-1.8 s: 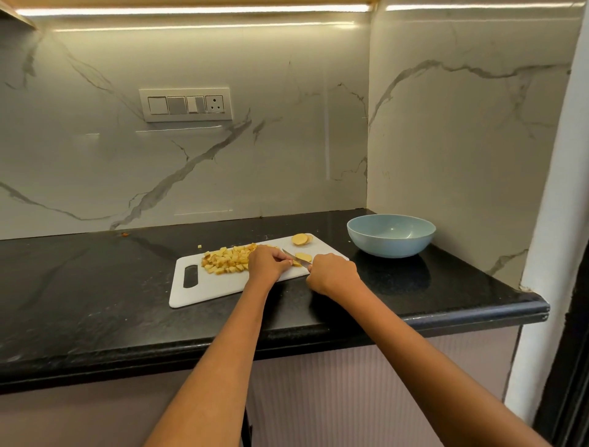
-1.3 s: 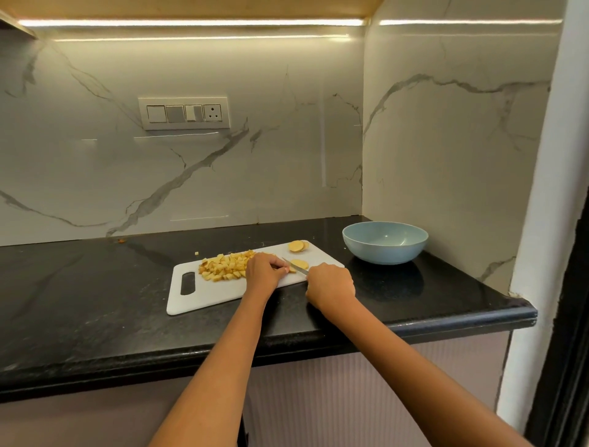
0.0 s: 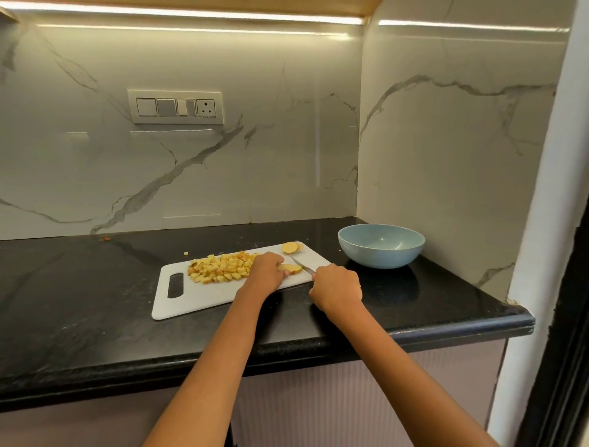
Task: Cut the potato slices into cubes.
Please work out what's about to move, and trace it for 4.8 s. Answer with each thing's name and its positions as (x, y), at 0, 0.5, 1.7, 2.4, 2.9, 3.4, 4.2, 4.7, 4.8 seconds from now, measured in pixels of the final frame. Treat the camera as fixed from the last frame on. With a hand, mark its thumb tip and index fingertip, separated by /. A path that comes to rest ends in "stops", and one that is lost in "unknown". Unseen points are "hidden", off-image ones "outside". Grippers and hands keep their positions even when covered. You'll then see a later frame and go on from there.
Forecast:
kitchen knife: (307, 269) (306, 268) (303, 269) (301, 272) (299, 269) (293, 269) (295, 269) (305, 265) (302, 267)
left hand: (286, 268)/(280, 256) (286, 268)/(282, 257) (289, 270)/(285, 271) (287, 270)/(288, 271) (283, 270)/(284, 272) (284, 270)/(282, 268) (285, 270)/(282, 278) (282, 269)/(275, 260) (277, 267)/(272, 257)
right hand: (314, 279)/(320, 276) (313, 278)/(319, 277) (309, 278)/(315, 278) (311, 280)/(314, 279) (308, 277)/(314, 279) (300, 281)/(304, 277) (304, 279)/(306, 272) (309, 275)/(314, 278) (308, 275)/(314, 280)

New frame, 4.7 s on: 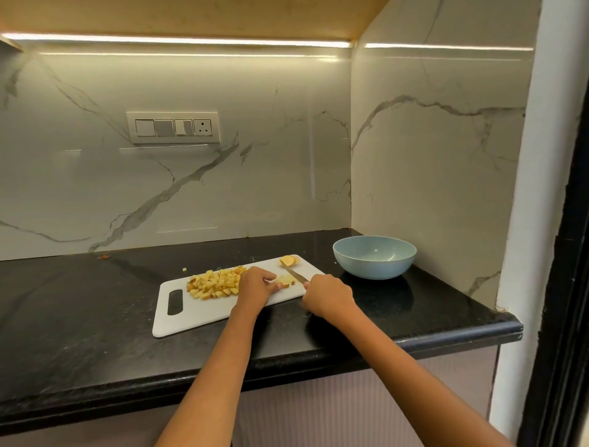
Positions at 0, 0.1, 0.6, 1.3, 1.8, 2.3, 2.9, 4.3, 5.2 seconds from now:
kitchen knife: (301, 278) (299, 280) (293, 286) (293, 289) (290, 285) (286, 286) (298, 259) (299, 232) (293, 220)
potato slice: (284, 280) (283, 282) (289, 280) (288, 282) (287, 281) (287, 281) (285, 280) (262, 272) hidden
left hand: (279, 282)/(272, 274) (274, 281)/(269, 271) (276, 282)/(275, 278) (277, 283)/(275, 280) (272, 281)/(272, 278) (274, 283)/(273, 281) (264, 271)/(269, 266) (271, 265)/(270, 263) (292, 268)/(287, 253)
right hand: (306, 288)/(311, 291) (304, 288)/(310, 293) (299, 291)/(308, 294) (302, 298)/(304, 294) (296, 291)/(304, 294) (291, 293)/(296, 291) (304, 263)/(309, 276) (303, 238)/(303, 253) (299, 229)/(299, 244)

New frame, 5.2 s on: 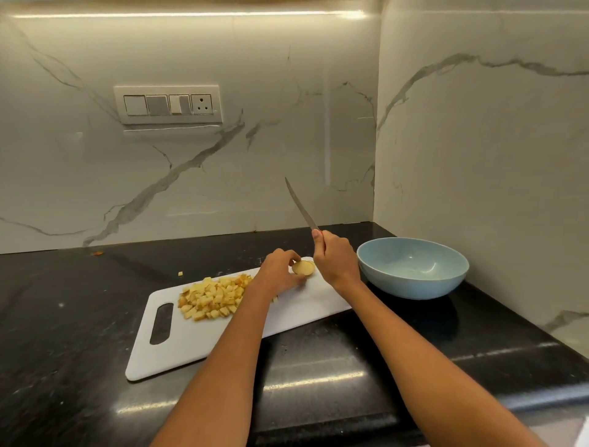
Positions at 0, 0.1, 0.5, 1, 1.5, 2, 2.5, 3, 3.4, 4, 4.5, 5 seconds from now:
kitchen knife: (308, 219) (310, 218) (311, 218) (323, 243) (320, 295) (318, 298) (321, 304) (321, 295) (316, 301) (315, 299) (313, 303) (312, 303)
potato slice: (303, 267) (304, 268) (297, 261) (308, 297) (302, 297) (305, 298) (304, 297) (303, 297) (307, 296) stops
left hand: (305, 276)/(300, 257) (308, 275)/(300, 257) (303, 259)/(290, 253) (312, 297)/(306, 276) (307, 289)/(297, 280) (305, 289)/(298, 291) (305, 289)/(299, 290) (293, 288)/(290, 281) (297, 290)/(300, 287) (298, 290)/(297, 290) (290, 287)/(294, 285) (295, 288)/(297, 288)
right hand: (315, 231)/(315, 248) (316, 230)/(316, 247) (317, 229)/(317, 247) (327, 248)/(326, 261) (332, 300)/(335, 300) (328, 310)/(332, 303) (334, 313)/(336, 307) (329, 307)/(333, 301) (327, 312)/(328, 305) (333, 308)/(328, 303) (324, 315)/(326, 307) (324, 313)/(325, 306)

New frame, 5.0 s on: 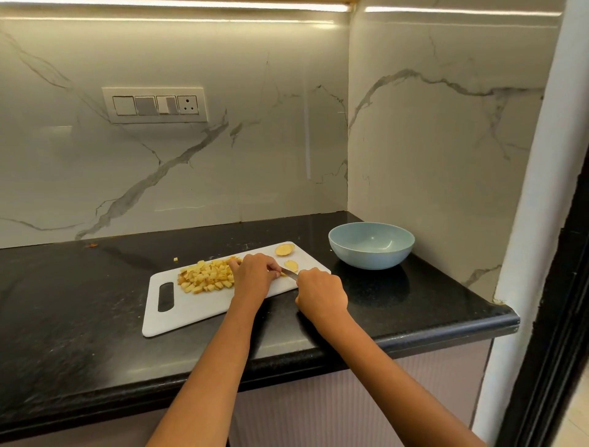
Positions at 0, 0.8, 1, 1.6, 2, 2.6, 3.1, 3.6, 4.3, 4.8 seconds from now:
kitchen knife: (291, 275) (299, 259) (306, 246) (308, 265) (297, 267) (297, 270) (291, 270) (298, 267) (289, 270) (295, 266)
left hand: (277, 265)/(279, 265) (278, 264)/(281, 265) (279, 266)/(288, 248) (289, 268)/(290, 258) (284, 271)/(281, 261) (286, 269)/(283, 264) (285, 271)/(289, 274) (282, 271)/(276, 262) (280, 270)/(282, 268) (274, 267)/(277, 264)
right hand: (300, 281)/(302, 277) (308, 266)/(312, 267) (314, 254)/(315, 258) (315, 272)/(318, 269) (304, 278)/(307, 273) (303, 281)/(307, 275) (304, 277)/(301, 276) (308, 278)/(309, 274) (301, 279)/(300, 274) (308, 277)/(306, 275)

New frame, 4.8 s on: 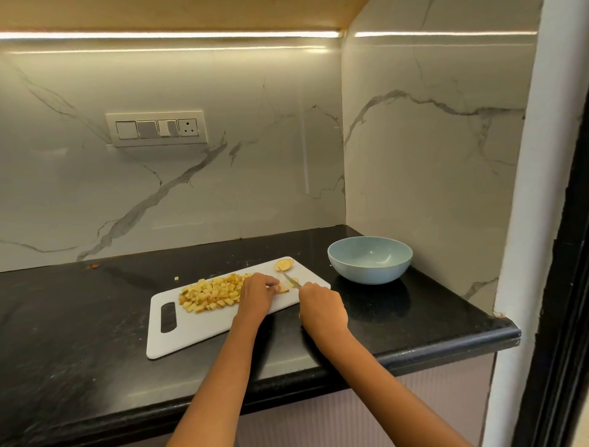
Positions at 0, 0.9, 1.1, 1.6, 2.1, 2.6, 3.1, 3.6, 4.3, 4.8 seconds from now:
kitchen knife: (294, 283) (287, 292) (288, 286) (296, 254) (293, 235) (294, 233) (294, 226) stops
potato slice: (283, 287) (289, 284) (289, 285) (293, 281) (261, 283) hidden hidden hidden hidden hidden
potato slice: (283, 265) (283, 265) (283, 265) (283, 265) (283, 265) (283, 265) (283, 265) (284, 264) (293, 279) (289, 282)
left hand: (274, 285)/(277, 281) (275, 287)/(277, 285) (274, 287)/(277, 285) (297, 281)/(299, 269) (257, 267)/(261, 263) (235, 270)/(246, 257) (267, 256)/(267, 248) (281, 264)/(283, 250) (278, 270)/(279, 272) (292, 275)/(289, 273)
right hand: (308, 294)/(306, 292) (302, 299)/(298, 299) (303, 293)/(301, 291) (306, 260)/(306, 267) (300, 241)/(300, 249) (301, 239)/(300, 245) (301, 233)/(300, 233) stops

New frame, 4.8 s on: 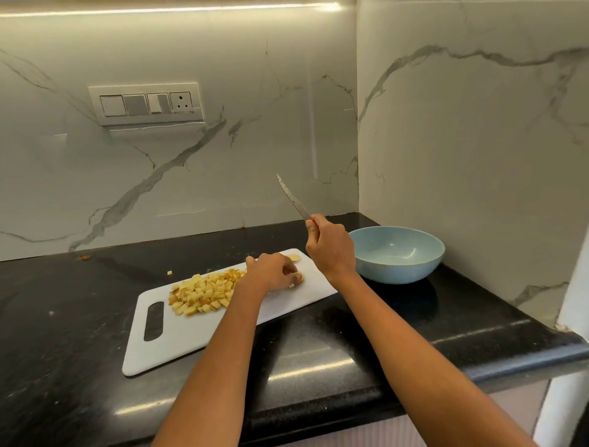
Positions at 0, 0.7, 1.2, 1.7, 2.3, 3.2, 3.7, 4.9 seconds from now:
kitchen knife: (303, 211) (301, 281) (305, 272) (307, 275) (299, 282) (297, 280) (296, 279) (302, 281)
left hand: (298, 271)/(295, 268) (289, 279)/(288, 278) (249, 264)/(254, 282) (295, 288)/(290, 287) (292, 279)/(286, 276) (290, 277)/(286, 278) stops
right hand: (310, 218)/(310, 222) (313, 286)/(315, 282) (316, 281)/(318, 285) (315, 282)/(320, 283) (312, 289)/(312, 283) (307, 289)/(305, 280) (311, 289)/(307, 284) (313, 293)/(312, 286)

